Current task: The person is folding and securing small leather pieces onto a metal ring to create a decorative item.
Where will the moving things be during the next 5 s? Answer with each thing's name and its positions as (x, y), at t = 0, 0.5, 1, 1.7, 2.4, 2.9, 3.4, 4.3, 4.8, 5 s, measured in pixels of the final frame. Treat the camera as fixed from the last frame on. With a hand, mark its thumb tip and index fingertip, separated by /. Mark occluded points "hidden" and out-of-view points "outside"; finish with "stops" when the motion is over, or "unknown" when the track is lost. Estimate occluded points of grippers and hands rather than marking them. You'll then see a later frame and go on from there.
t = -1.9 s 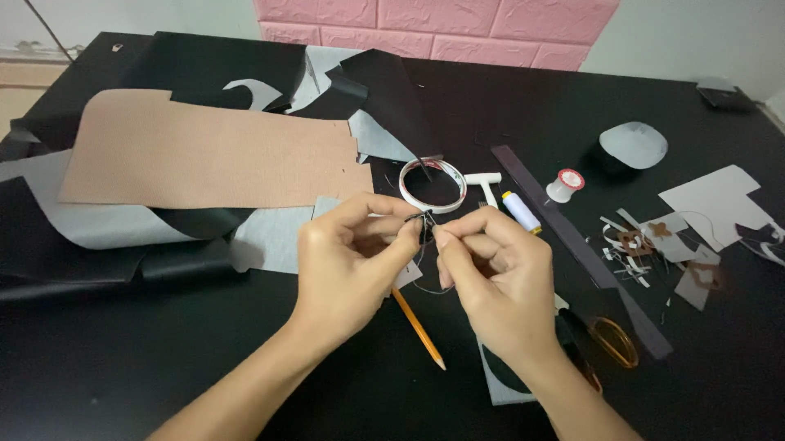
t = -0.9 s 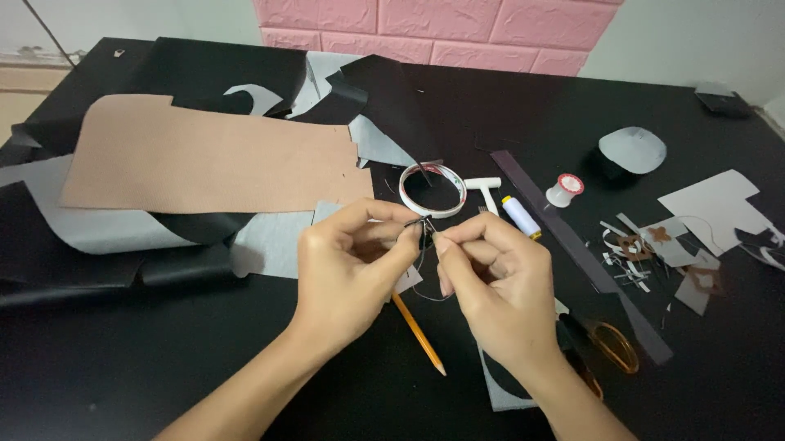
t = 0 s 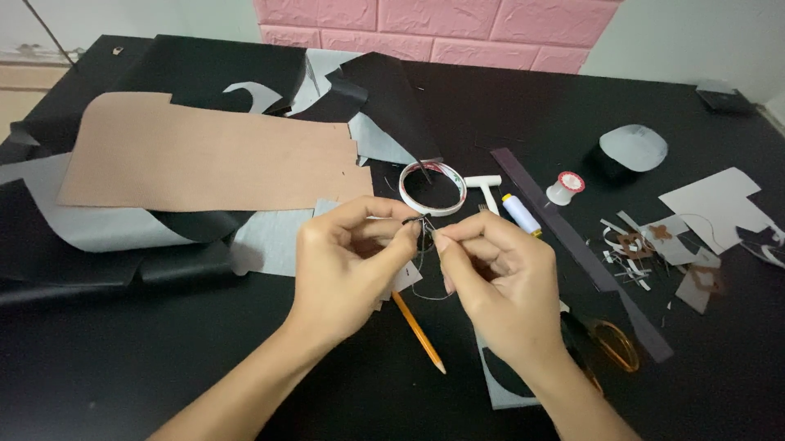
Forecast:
small black leather flower piece: (418, 228) (418, 229) (421, 225) (421, 221) (420, 220) (423, 221) (428, 223) (430, 230) (430, 220) (417, 211)
sewing needle with white thread: (430, 225) (430, 227) (431, 226) (428, 224) (428, 223) (427, 224) (433, 229) (439, 232) (449, 224) (438, 217)
left hand: (416, 225)/(419, 222) (415, 226)/(420, 223) (412, 236)/(413, 228) (419, 247)/(421, 234) (413, 234)/(411, 218) (413, 228)/(408, 215) (412, 237)/(420, 225) (419, 255)/(425, 239) (433, 236)/(440, 237) (417, 222)/(420, 212)
right hand: (443, 240)/(439, 259) (442, 243)/(432, 247) (441, 240)/(431, 247) (438, 236)/(427, 239) (440, 234)/(434, 241) (437, 243)/(431, 239) (440, 241)/(430, 244) (446, 244)/(433, 234) (446, 233)/(437, 220) (444, 223)/(433, 222)

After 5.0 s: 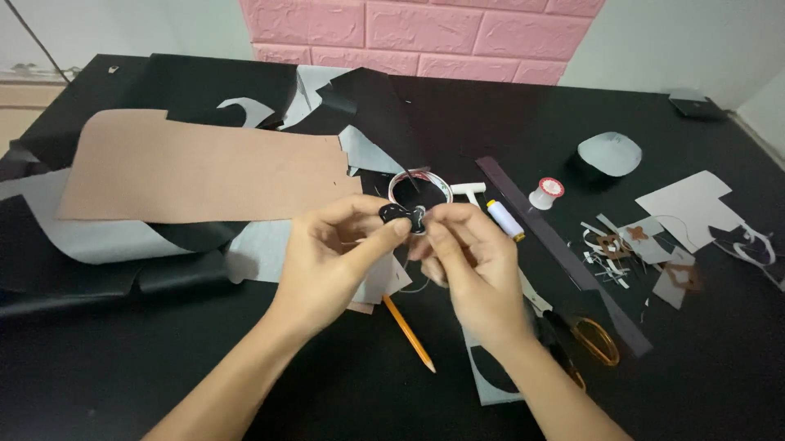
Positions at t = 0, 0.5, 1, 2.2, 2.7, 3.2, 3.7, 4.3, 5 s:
small black leather flower piece: (405, 218) (394, 223) (393, 221) (396, 227) (382, 213) (380, 209) (397, 223) (394, 225) (399, 231)
sewing needle with white thread: (424, 223) (414, 227) (416, 220) (412, 228) (403, 231) (399, 225) (414, 228) stops
left hand: (405, 229)/(407, 219) (403, 224)/(409, 224) (399, 228)/(402, 229) (401, 218)/(408, 247) (387, 206)/(391, 233) (385, 206)/(387, 233) (404, 227)/(410, 252) (404, 231)/(398, 238) (401, 231)/(397, 241)
right hand: (431, 229)/(420, 228) (420, 234)/(405, 231) (428, 227)/(419, 215) (416, 245)/(410, 235) (409, 250)/(402, 243) (412, 252)/(399, 229) (421, 236)/(409, 237) (420, 230)/(424, 206) (412, 233)/(417, 200)

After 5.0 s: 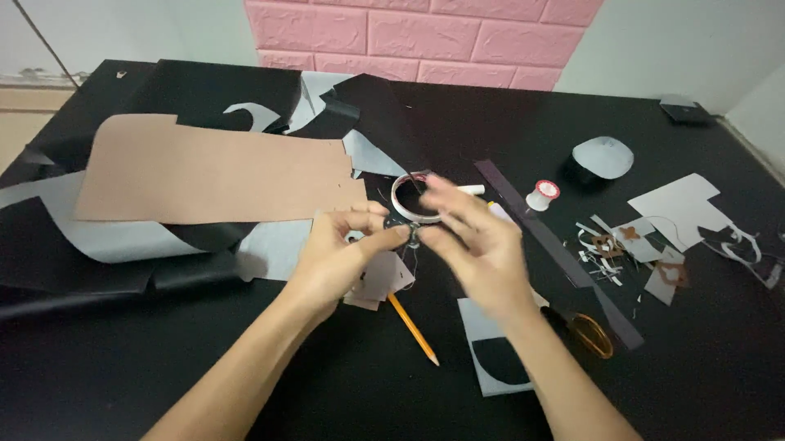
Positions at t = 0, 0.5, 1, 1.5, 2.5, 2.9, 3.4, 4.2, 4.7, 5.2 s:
small black leather flower piece: (402, 230) (403, 232) (358, 207) (376, 219) (392, 237) (352, 197) (292, 158) (264, 153) (313, 157) (439, 69)
sewing needle with white thread: (415, 233) (473, 211) (531, 189) (490, 207) (411, 242) (462, 205) (508, 188) (542, 175) (539, 199) (505, 202)
left hand: (405, 230)/(401, 240) (413, 236)/(408, 255) (364, 208)/(359, 210) (378, 223)/(379, 242) (401, 250)/(396, 260) (357, 206)/(353, 228) (296, 153)/(305, 171) (270, 145)/(265, 165) (318, 151)/(322, 154) (455, 58)/(454, 77)
right hand: (416, 232)/(420, 201) (406, 238)/(404, 207) (558, 169)/(535, 186) (515, 184)/(496, 186) (416, 239)/(407, 249) (470, 202)/(486, 227) (519, 171)/(520, 200) (569, 159)/(544, 167) (550, 170)/(550, 165) (508, 159)/(486, 134)

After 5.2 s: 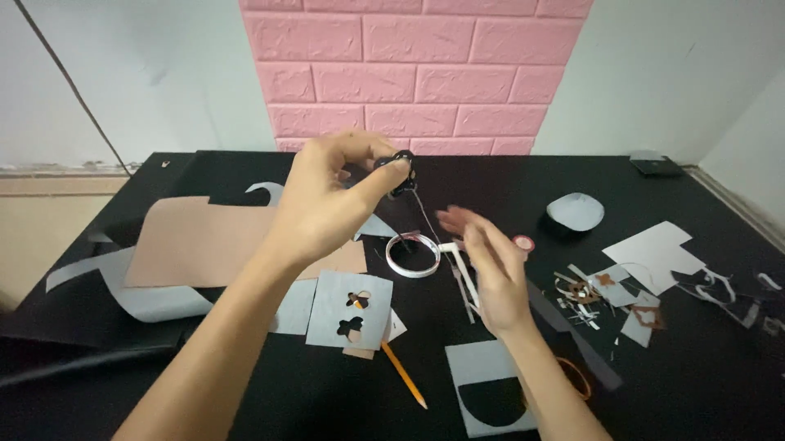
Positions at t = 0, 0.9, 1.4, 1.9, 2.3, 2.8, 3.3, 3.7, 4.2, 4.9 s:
small black leather flower piece: (397, 173) (299, 92) (328, 213) (369, 254) (371, 262) (375, 268) stops
sewing needle with white thread: (477, 257) (428, 262) (472, 227) (499, 238) (435, 251) (394, 269) stops
left hand: (406, 167)/(409, 177) (298, 78)/(312, 100) (327, 206)/(334, 203) (368, 255)/(375, 255) (376, 264)/(381, 261) stops
right hand: (464, 227)/(449, 206) (430, 269)/(416, 270) (485, 216)/(479, 227) (530, 204)/(507, 213) (447, 243)/(440, 238) (405, 282)/(396, 275) stops

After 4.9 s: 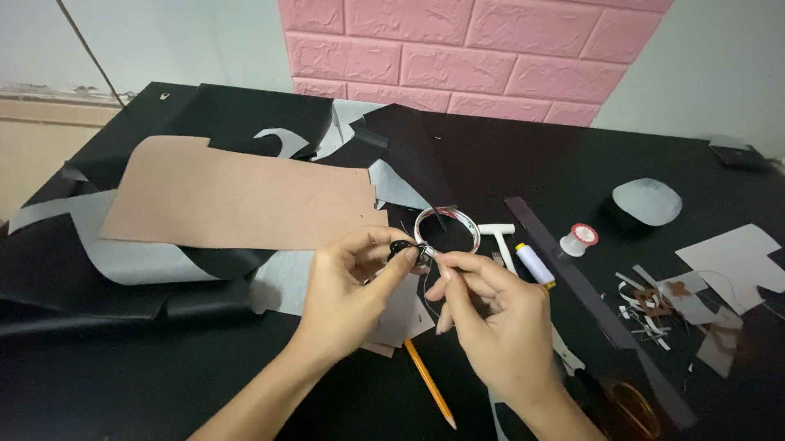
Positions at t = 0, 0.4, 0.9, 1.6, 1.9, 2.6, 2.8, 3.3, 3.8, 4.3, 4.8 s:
small black leather flower piece: (410, 252) (407, 257) (410, 260) (434, 252) (426, 250) (423, 252) (418, 253) (413, 260) (423, 269) (421, 266) (432, 272)
sewing needle with white thread: (433, 256) (431, 258) (431, 263) (453, 254) (443, 262) (439, 266) (439, 268) (437, 263) (446, 272) (442, 270) (439, 256)
left hand: (416, 251)/(419, 250) (413, 256)/(421, 251) (409, 261)/(422, 248) (429, 260)/(445, 253) (427, 267)/(437, 262) (422, 269)/(430, 260) (429, 268)/(437, 264) (425, 268)/(433, 261) (434, 284)/(445, 278) (435, 275)/(442, 267) (433, 262)/(443, 257)
right hand: (448, 276)/(432, 260) (447, 280)/(433, 255) (449, 280)/(432, 259) (459, 262)/(453, 260) (450, 272)/(447, 271) (446, 278)/(433, 262) (446, 280)/(433, 264) (445, 276)/(437, 269) (460, 270)/(444, 281) (448, 270)/(438, 286) (446, 262)/(443, 261)

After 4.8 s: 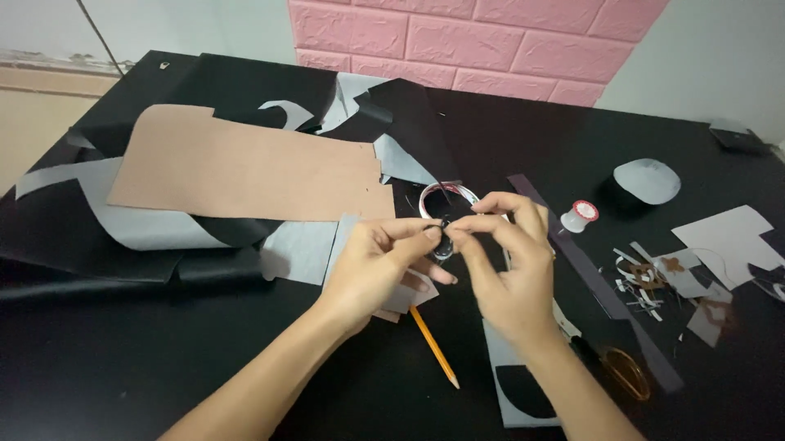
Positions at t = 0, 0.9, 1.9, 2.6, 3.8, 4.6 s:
small black leather flower piece: (440, 241) (368, 186) (432, 229) (418, 218) (428, 226) (431, 230)
sewing needle with white thread: (448, 225) (560, 185) (450, 240) (466, 214) (447, 237) (449, 238)
left hand: (441, 231)/(450, 228) (372, 186)/(378, 186) (435, 224)/(434, 219) (430, 226)/(425, 206) (440, 233)/(438, 219) (443, 238)/(445, 220)
right hand: (454, 232)/(451, 230) (562, 187)/(560, 194) (452, 252)/(447, 242) (478, 227)/(465, 213) (455, 249)/(438, 252) (459, 247)/(443, 257)

